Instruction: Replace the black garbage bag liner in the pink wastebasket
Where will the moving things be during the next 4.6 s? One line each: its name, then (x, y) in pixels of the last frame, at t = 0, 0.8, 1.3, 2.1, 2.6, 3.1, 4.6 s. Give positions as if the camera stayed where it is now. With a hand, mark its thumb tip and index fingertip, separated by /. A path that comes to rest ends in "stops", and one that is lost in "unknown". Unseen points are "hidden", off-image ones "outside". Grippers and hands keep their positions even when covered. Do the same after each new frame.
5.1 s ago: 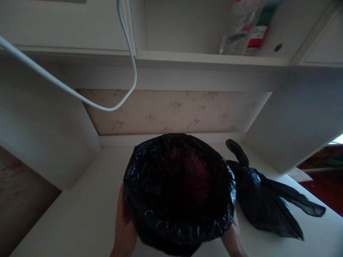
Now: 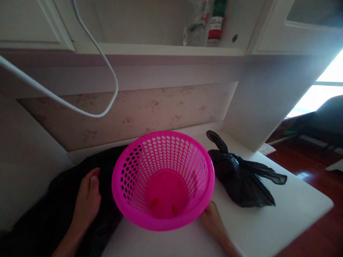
black garbage bag with trash: (241, 180) (240, 169) (239, 162) (169, 132) (164, 177) (168, 183) (171, 195)
left hand: (97, 177)/(99, 168) (133, 203)/(138, 195) (138, 205)/(142, 197) (140, 206)/(144, 201) (96, 205)/(102, 200) (151, 204)/(143, 225) (146, 187)/(147, 195)

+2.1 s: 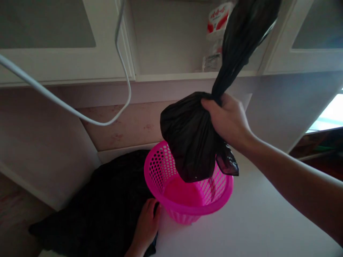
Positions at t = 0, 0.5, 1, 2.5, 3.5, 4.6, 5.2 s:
black garbage bag with trash: (193, 136) (184, 177) (188, 182) (191, 193) (190, 195) (191, 195) (188, 185)
left hand: (159, 205)/(161, 201) (129, 193)/(132, 190) (179, 193)/(173, 209) (172, 181)/(173, 187) (184, 185)/(183, 180) (183, 188)/(181, 185) (144, 175)/(144, 176)
right hand: (202, 99)/(200, 103) (182, 159)/(183, 158) (183, 172)/(196, 179) (202, 166)/(199, 171) (193, 174)/(191, 176) (202, 169)/(198, 167) (251, 133)/(246, 136)

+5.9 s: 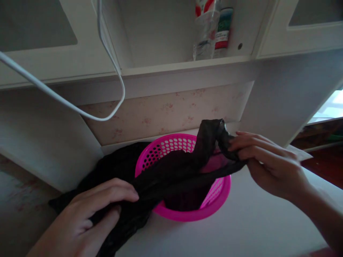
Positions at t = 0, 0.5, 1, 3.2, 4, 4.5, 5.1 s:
black garbage bag with trash: (177, 178) (189, 191) (179, 200) (191, 184) (185, 178) (184, 169) (183, 175)
left hand: (118, 201)/(131, 197) (150, 190)/(149, 168) (148, 172)/(152, 175) (126, 163)/(124, 150) (117, 154)/(123, 157) (124, 140)/(133, 146) (155, 145)/(156, 144)
right hand: (243, 155)/(238, 164) (266, 166)/(251, 168) (226, 217)/(202, 203) (247, 199)/(242, 194) (232, 137)/(221, 142) (221, 134)/(220, 110) (202, 140)/(197, 138)

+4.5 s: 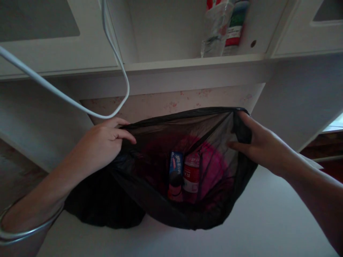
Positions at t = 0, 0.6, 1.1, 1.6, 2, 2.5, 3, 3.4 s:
black garbage bag with trash: (183, 171) (181, 177) (182, 175) (181, 178) (182, 184) (183, 179) (183, 179) (179, 180)
left hand: (123, 137)/(132, 144) (155, 144)/(156, 143) (157, 138)/(158, 133) (150, 154)/(150, 153) (135, 175)/(132, 170) (151, 200)/(148, 193) (151, 199)/(149, 196) (134, 173)/(144, 163)
right hand: (225, 138)/(226, 112) (204, 142)/(199, 140) (202, 147)/(195, 138) (209, 157)/(205, 152) (231, 169)/(227, 163) (224, 183)/(226, 177) (228, 160)/(224, 159) (205, 158)/(205, 151)

